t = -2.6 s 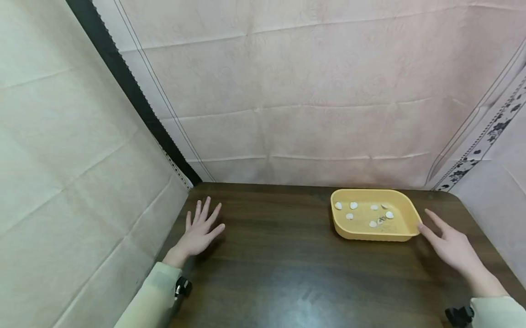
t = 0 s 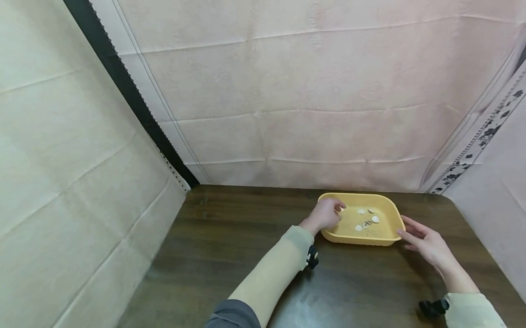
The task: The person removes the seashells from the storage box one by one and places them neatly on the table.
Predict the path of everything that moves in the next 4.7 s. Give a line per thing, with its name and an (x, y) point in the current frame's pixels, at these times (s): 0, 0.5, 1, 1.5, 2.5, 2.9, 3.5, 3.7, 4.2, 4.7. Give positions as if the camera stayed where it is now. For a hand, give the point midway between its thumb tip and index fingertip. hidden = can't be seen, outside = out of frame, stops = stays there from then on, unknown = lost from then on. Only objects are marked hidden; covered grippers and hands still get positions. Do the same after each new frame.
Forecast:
small white seashell: hidden hidden hidden hidden (352, 226) (352, 226) (353, 226) (353, 225) (350, 211) (307, 196)
left hand: (340, 213) (344, 212) (342, 213) (346, 214) (351, 227) (349, 228) (351, 230) (350, 227) (351, 212) (310, 197)

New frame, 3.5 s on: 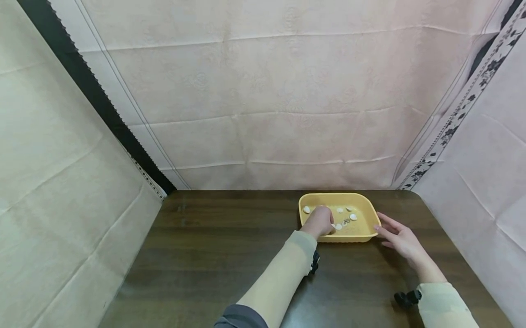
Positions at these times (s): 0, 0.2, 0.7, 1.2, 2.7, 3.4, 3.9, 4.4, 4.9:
small white seashell: (333, 225) (333, 224) (330, 210) (289, 197) (201, 222) stops
left hand: (332, 228) (330, 226) (331, 211) (291, 198) (202, 222) (200, 223) (200, 224) (199, 224) (222, 207)

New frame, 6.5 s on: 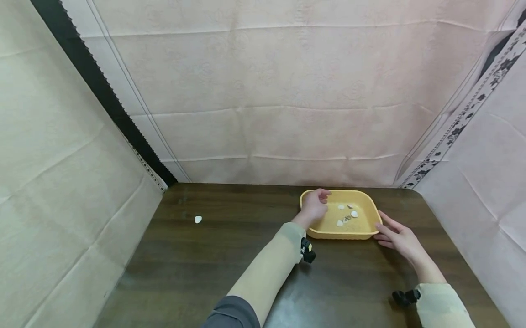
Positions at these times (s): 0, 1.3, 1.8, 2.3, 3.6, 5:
small white seashell: hidden (321, 216) (322, 216) (324, 211) (248, 212) (201, 217)
left hand: (325, 201) (320, 214) (320, 216) (324, 211) (248, 212) (200, 217)

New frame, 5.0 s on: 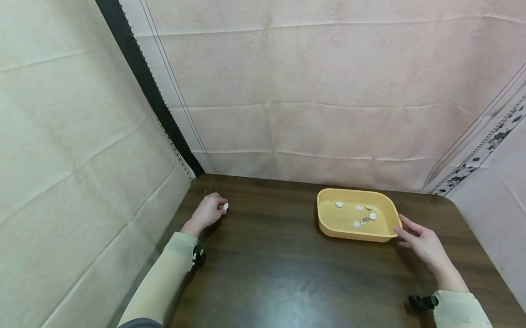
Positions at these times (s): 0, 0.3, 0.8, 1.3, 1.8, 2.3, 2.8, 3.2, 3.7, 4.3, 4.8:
left hand: (225, 207) (227, 209) (228, 209) (227, 210) (226, 210) (226, 208) (259, 198) (313, 197) (336, 200) (341, 202) (343, 206)

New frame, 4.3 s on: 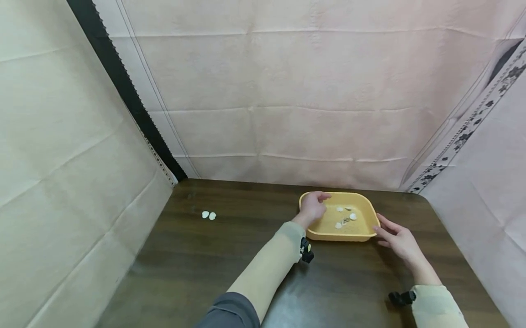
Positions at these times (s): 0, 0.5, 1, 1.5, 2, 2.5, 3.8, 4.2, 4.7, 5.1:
small white seashell: hidden hidden (327, 208) (329, 211) (330, 215) (329, 215) (327, 202) (311, 195) (281, 196) (259, 201)
left hand: (324, 203) (327, 206) (327, 206) (327, 210) (329, 214) (330, 216) (330, 203) (314, 195) (283, 197) (259, 201)

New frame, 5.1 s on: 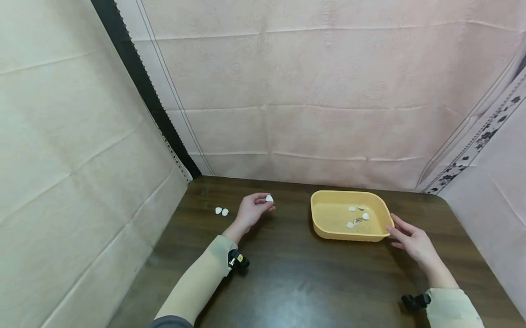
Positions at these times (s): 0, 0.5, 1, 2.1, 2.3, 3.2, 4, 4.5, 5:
small white seashell: (270, 199) (254, 198) (252, 201) (230, 211) stops
left hand: (270, 199) (256, 200) (254, 201) (231, 212) stops

